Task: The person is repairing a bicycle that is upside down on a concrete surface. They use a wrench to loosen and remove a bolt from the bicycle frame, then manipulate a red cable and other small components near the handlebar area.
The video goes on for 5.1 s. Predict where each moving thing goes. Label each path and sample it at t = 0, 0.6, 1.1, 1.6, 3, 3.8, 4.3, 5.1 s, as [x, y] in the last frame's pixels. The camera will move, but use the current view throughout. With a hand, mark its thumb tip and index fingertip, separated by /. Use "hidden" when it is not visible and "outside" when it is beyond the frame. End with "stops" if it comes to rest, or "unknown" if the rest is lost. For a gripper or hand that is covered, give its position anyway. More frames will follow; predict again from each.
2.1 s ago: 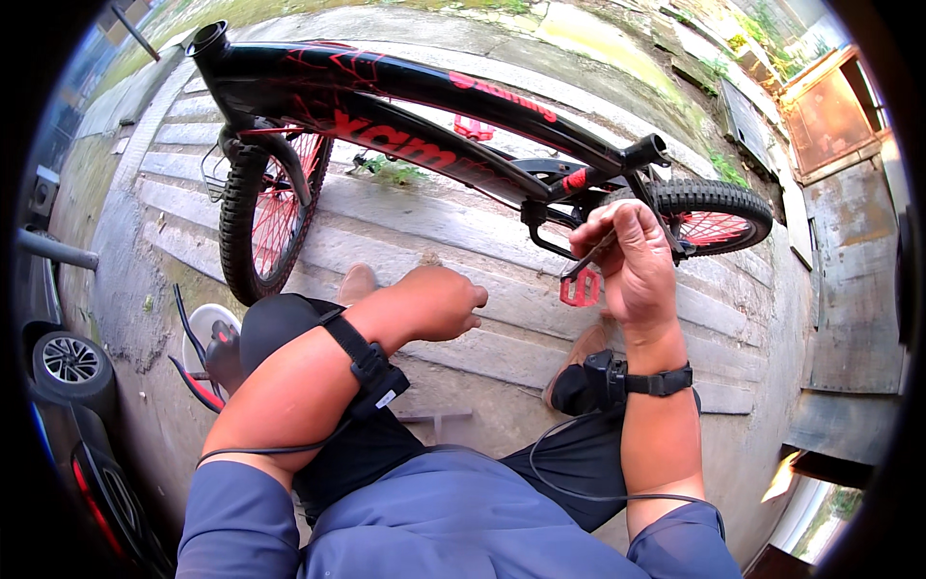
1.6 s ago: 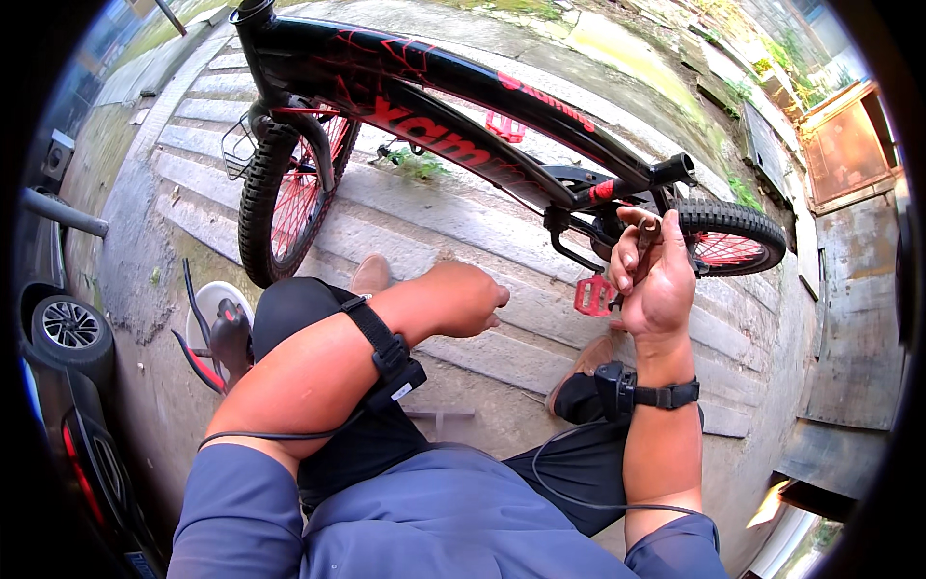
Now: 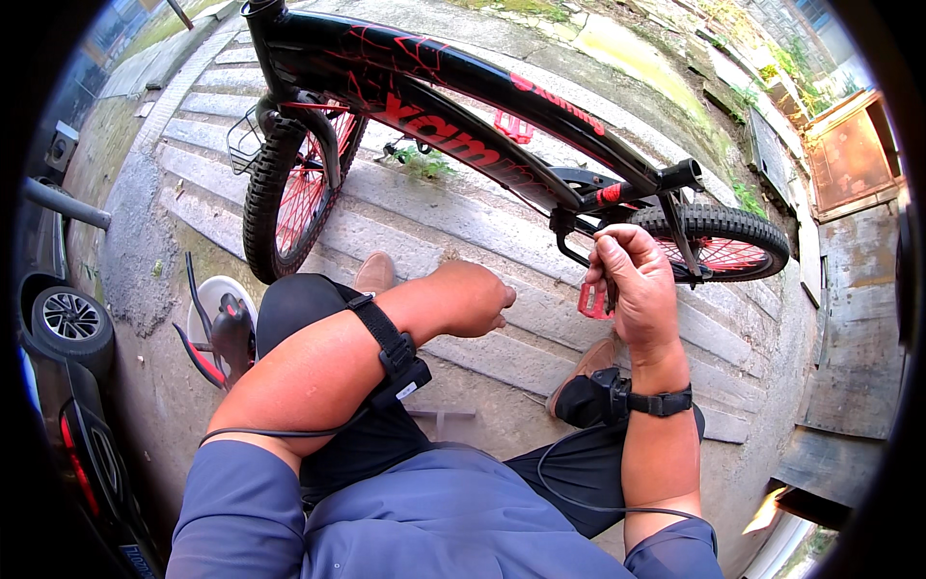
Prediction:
small metal wrench: [611, 289] [610, 293] [607, 278] [599, 275] [598, 287] [551, 289] [518, 296] [458, 359]
left hand: [498, 323]/[496, 307] [498, 324]/[496, 308] [498, 323]/[496, 308] [498, 323]/[496, 308] [497, 324]/[496, 308] [497, 324]/[495, 308] [491, 330]/[494, 311] [405, 270]/[409, 254]
right hand: [605, 239]/[601, 235] [600, 237]/[590, 231] [607, 243]/[588, 230] [598, 243]/[581, 232] [591, 244]/[579, 222] [556, 274]/[555, 258] [529, 291]/[522, 280] [476, 358]/[465, 355]

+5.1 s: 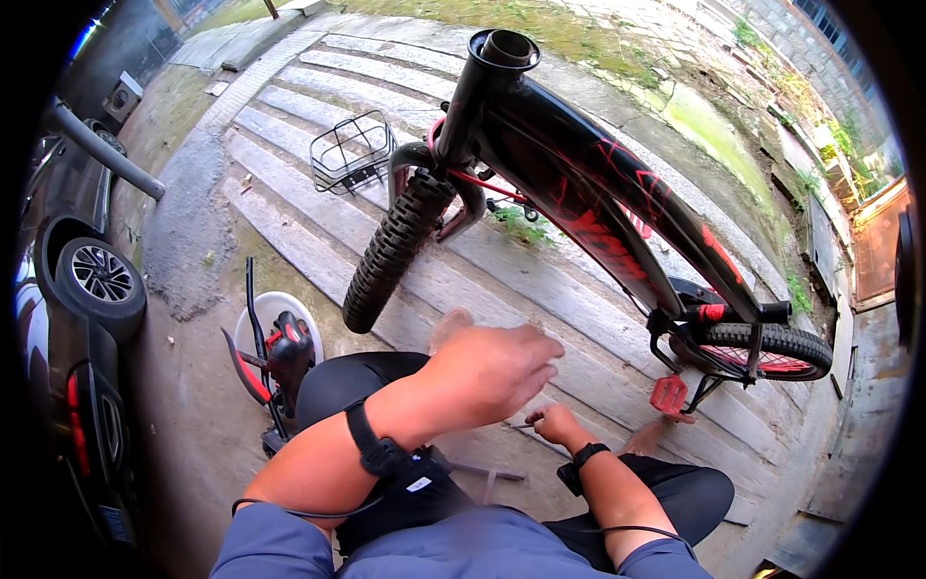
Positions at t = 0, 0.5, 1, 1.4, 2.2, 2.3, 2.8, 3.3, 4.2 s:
red front brake cable with lever: [438, 130] [438, 130] [438, 130] [497, 90] [467, 87] [466, 88] [442, 92] [443, 163] [381, 146]
left hand: [543, 373]/[548, 357] [525, 347]/[537, 325] [421, 158]/[426, 149] [469, 117]/[458, 110] [426, 79]/[440, 68] [430, 76]/[449, 77] [431, 74]/[453, 47] [434, 153]/[443, 133] [322, 64]/[457, 87]
right hand: [538, 425]/[526, 420] [541, 420]/[533, 417] [557, 386]/[556, 375] [596, 401]/[595, 392] [584, 411]/[583, 402] [584, 410]/[583, 401] [583, 390]/[581, 379] [528, 140]/[483, 155] [343, 287]/[346, 255]

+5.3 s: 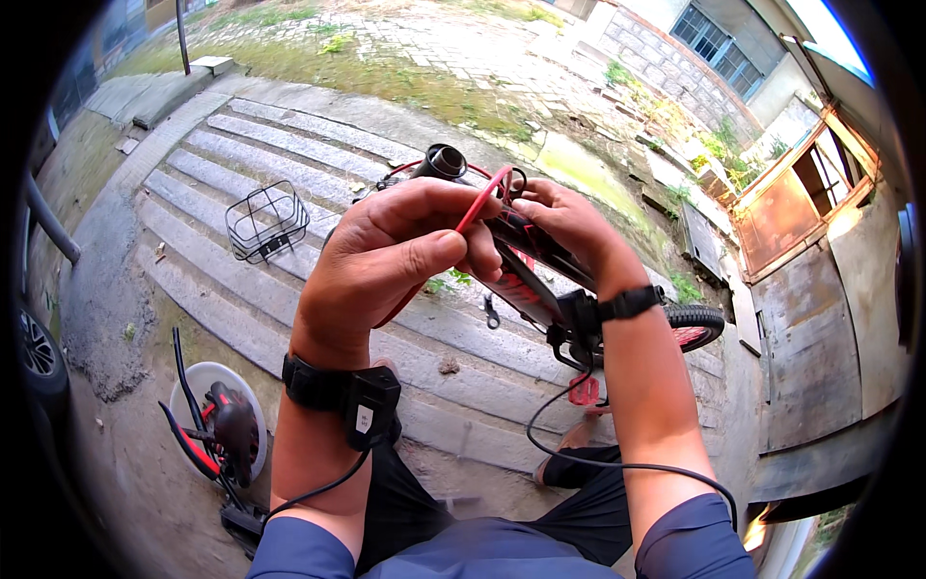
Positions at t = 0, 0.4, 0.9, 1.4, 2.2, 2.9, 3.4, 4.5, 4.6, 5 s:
red front brake cable with lever: [485, 195] [467, 188] [431, 170] [426, 187] [365, 101] [357, 87] [358, 92] [335, 107] [335, 97] [352, 78]
red rear brake cable with lever: [405, 166] [405, 166] [565, 178] [577, 178] [569, 206] [573, 232] [584, 214] [571, 200] [559, 230] [553, 286]
black and red bicycle: [528, 268] [528, 268] [528, 268] [528, 268] [528, 268] [513, 244] [512, 244] [502, 246] [505, 251] [504, 258]
left hand: [459, 233]/[491, 200] [441, 230]/[478, 190] [368, 243]/[402, 213] [354, 250]/[378, 241] [327, 158]/[289, 120] [437, 191]/[408, 149] [433, 194]/[410, 157] [434, 196]/[414, 159] [429, 199]/[410, 163] [432, 192]/[422, 175]
right hand: [515, 203]/[508, 190] [502, 201]/[493, 196] [528, 144]/[525, 135] [529, 133]/[539, 132] [527, 151]/[548, 170] [552, 224]/[532, 158] [571, 152]/[563, 130] [529, 115]/[540, 94] [533, 151]/[548, 143] [514, 186]/[514, 191]

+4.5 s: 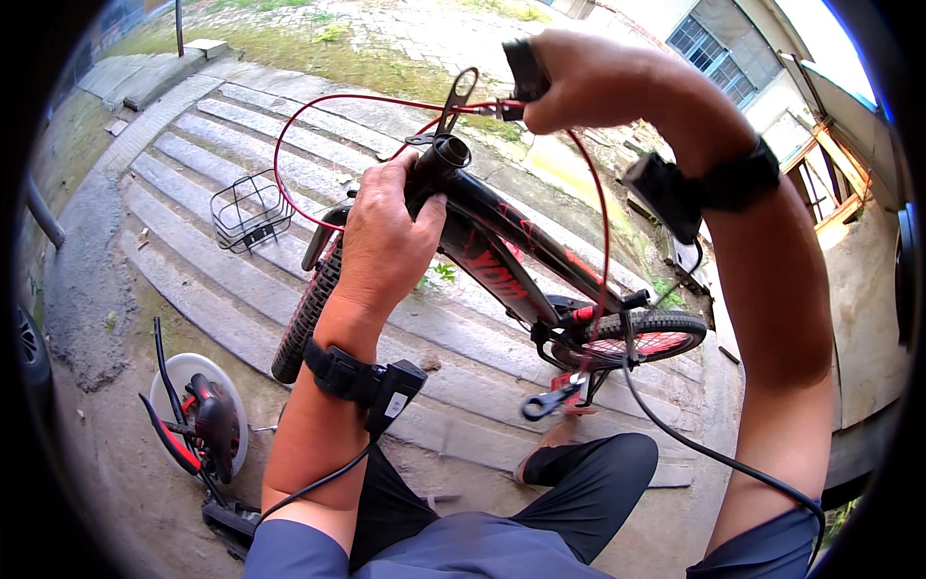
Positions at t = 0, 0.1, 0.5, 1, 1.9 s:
red front brake cable with lever: [340, 97] [340, 87] [360, 69] [376, 71] [398, 88]
red rear brake cable with lever: [603, 217] [586, 236] [557, 275] [523, 293] [586, 230]
black and red bicycle: [503, 249] [505, 254] [506, 260] [522, 284] [522, 284]
left hand: [432, 194]/[414, 156] [428, 196]/[410, 159] [432, 190]/[422, 172] [489, 201]/[514, 214] [500, 215]/[513, 223]
right hand: [535, 120]/[547, 100] [537, 155]/[551, 148] [516, 189]/[514, 194] [505, 214]/[498, 249] [582, 239]/[573, 236]

